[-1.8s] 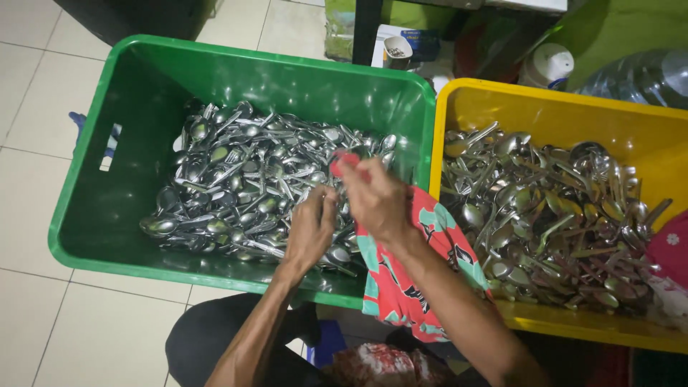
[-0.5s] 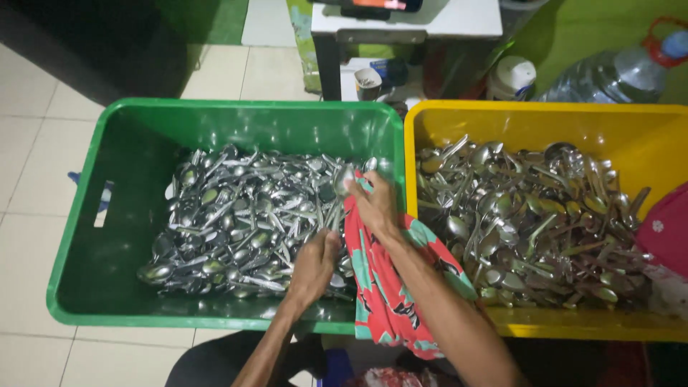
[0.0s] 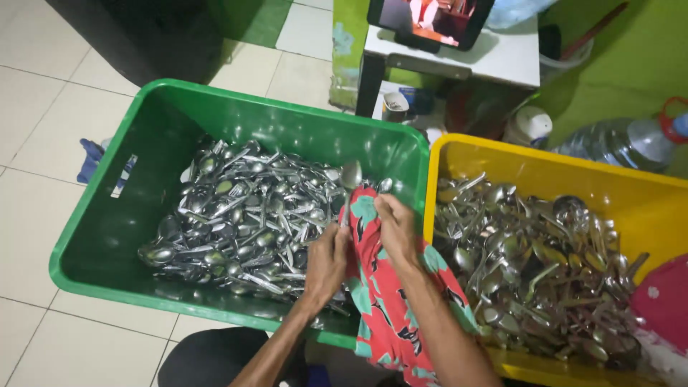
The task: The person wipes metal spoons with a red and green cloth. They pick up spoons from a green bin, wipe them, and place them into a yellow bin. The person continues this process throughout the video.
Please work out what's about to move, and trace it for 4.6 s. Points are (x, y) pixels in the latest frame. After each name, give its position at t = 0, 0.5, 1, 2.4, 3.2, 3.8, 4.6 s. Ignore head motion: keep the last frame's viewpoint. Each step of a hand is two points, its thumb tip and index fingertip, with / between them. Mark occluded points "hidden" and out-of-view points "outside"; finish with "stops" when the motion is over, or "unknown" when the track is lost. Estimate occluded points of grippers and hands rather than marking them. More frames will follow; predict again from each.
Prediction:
red and green patterned cloth: (396, 290) (393, 288) (392, 284) (385, 307) (398, 297) (391, 286) (402, 283)
metal spoon: (349, 188) (362, 199) (382, 193) (358, 301) (324, 206) (358, 222) (340, 229)
left hand: (343, 230)/(348, 244) (346, 212)/(341, 221) (340, 237)/(350, 252) (342, 234)/(353, 240) (335, 226)/(341, 254) (343, 245)/(346, 271) (341, 248)/(346, 257)
right hand: (381, 202)/(373, 198) (364, 203)/(371, 189) (400, 167)/(404, 174) (374, 276)/(373, 277) (360, 256)/(361, 238) (384, 223)/(388, 198) (365, 211)/(365, 194)

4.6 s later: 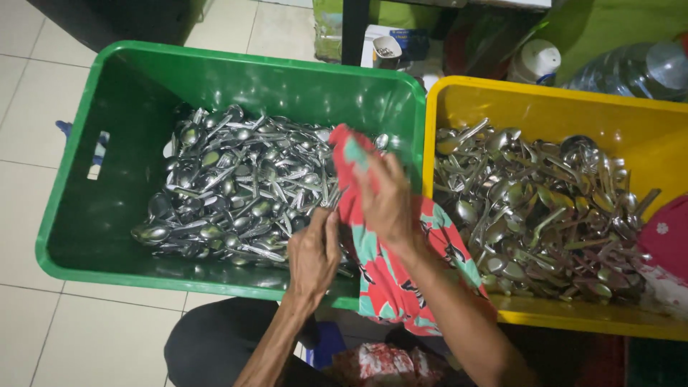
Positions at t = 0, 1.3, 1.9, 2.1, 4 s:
red and green patterned cloth: (403, 247) (403, 268) (434, 250) (465, 260) hidden
metal spoon: (333, 196) (347, 76) hidden hidden hidden
left hand: (336, 215)/(342, 225) (363, 88)/(351, 69) (392, 274)/(389, 267) (410, 314)/(399, 268) outside/(663, 383)
right hand: (359, 174)/(358, 156) (304, 236)/(312, 248) (442, 204)/(444, 179) (516, 212)/(519, 185) unknown

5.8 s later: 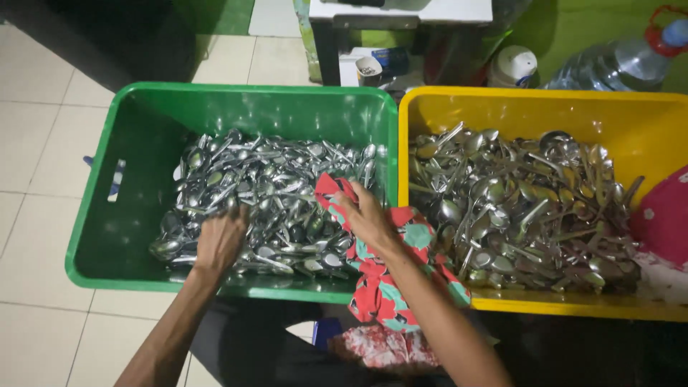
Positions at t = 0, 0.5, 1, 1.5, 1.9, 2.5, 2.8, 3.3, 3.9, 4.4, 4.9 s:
red and green patterned cloth: (389, 261) (391, 267) (483, 321) (427, 257) (426, 262) (429, 258) (424, 258) (429, 260) (426, 259) (421, 256) (413, 258)
metal spoon: hidden hidden (291, 205) (303, 210) (303, 222) (308, 204) (303, 204) (310, 211) (323, 199) (295, 191) (311, 186)
left hand: (232, 226)/(240, 219) (271, 254)/(263, 258) (283, 234)/(292, 232) (293, 235)/(308, 244) (297, 233)/(310, 244) (294, 229)/(311, 241) (296, 232)/(307, 238) (304, 235)/(310, 240) (297, 240)/(313, 248) (281, 233)/(297, 244) (295, 231)/(310, 245)
right hand: (338, 198)/(344, 197) (333, 200)/(345, 192) (421, 182)/(418, 159) (328, 190)/(331, 168) (316, 200)/(313, 193) (338, 179)/(340, 173) (322, 195)/(317, 185) (323, 190)/(321, 189) (350, 164)/(350, 172) (314, 212)/(316, 217) (333, 206)/(321, 185)

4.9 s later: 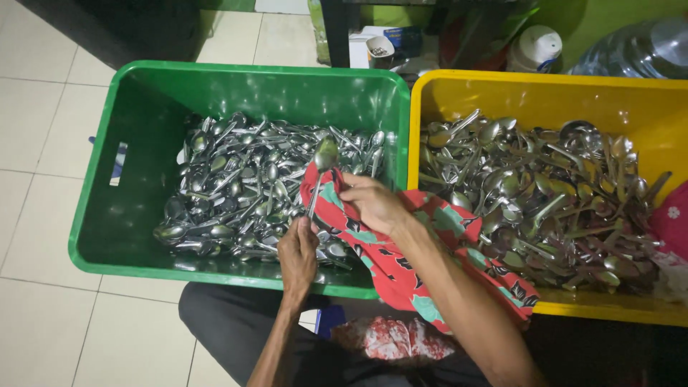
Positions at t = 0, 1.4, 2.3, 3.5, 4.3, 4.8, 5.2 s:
red and green patterned cloth: (425, 249) (437, 263) (441, 256) (425, 257) (437, 252) stops
metal spoon: (320, 175) (339, 195) (331, 202) (373, 274) (300, 199) (312, 206) (318, 177)
left hand: (304, 221)/(319, 235) (339, 215)/(347, 232) (295, 211)/(319, 202) (329, 228)/(351, 210) (293, 213)/(313, 220) (311, 235)/(319, 236) (336, 211)/(336, 201)
right hand: (343, 196)/(330, 174) (342, 169)/(341, 172) (354, 225)/(357, 206) (409, 240)/(394, 246) (340, 200)/(347, 184) (336, 200)/(339, 185) (358, 212)/(353, 187)

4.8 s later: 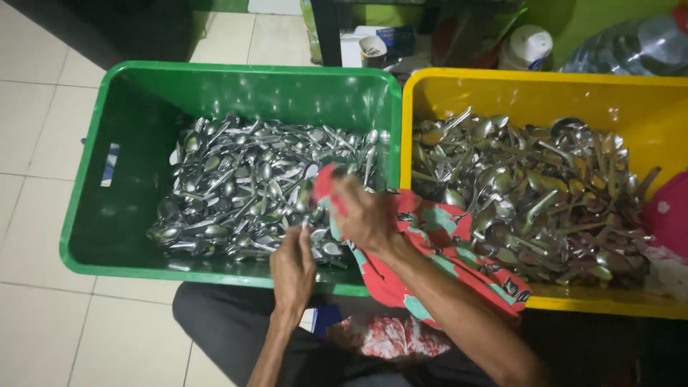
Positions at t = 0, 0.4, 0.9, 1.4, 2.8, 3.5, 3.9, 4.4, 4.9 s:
red and green patterned cloth: (428, 253) (430, 251) (415, 245) (414, 243) (414, 251) (420, 250) (420, 252) (430, 257) (431, 254)
metal spoon: (304, 206) (309, 177) hidden hidden hidden hidden hidden hidden hidden
metal spoon: hidden hidden hidden hidden (303, 176) (293, 166) (281, 171) (320, 215) (319, 215)
left hand: (303, 236)/(311, 236) (328, 211)/(328, 201) (280, 198)/(283, 193) (251, 214)/(247, 211) (294, 159)/(292, 159) (314, 183)/(322, 190) (270, 195)/(286, 197) (316, 226)/(325, 240) (312, 225)/(324, 237)
right hand: (328, 201)/(331, 185) (351, 212)/(346, 187) (335, 173)/(360, 166) (341, 166)/(357, 159) (326, 198)/(316, 199) (332, 200)/(326, 204) (337, 194)/(327, 182) (328, 194)/(330, 191) (327, 190)/(332, 192)

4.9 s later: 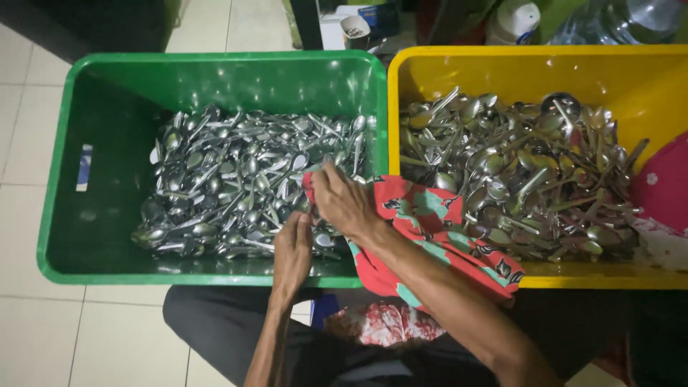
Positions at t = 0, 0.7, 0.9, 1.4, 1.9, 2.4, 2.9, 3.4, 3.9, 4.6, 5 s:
metal spoon: (308, 204) (310, 199) (305, 188) (302, 194) (315, 163) (296, 174) (277, 177) (283, 182) (293, 198) (339, 236) (321, 229)
left hand: (301, 215)/(315, 227) (306, 221)/(314, 226) (299, 219)/(308, 219) (298, 221)/(306, 225) (320, 204)/(323, 220) (293, 169)/(317, 173) (286, 174)/(293, 184) (280, 195)/(297, 202) (296, 221)/(304, 212) (299, 188)/(300, 178) (298, 189)/(311, 180)
right hand: (315, 178)/(320, 180) (322, 169)/(307, 165) (337, 163)/(323, 156) (320, 166)/(318, 165) (325, 175)/(317, 177) (315, 198)/(310, 206) (312, 204)/(307, 213) (320, 180)/(310, 168) (312, 175)/(313, 174) (309, 198)/(321, 204) (317, 176)/(326, 199)

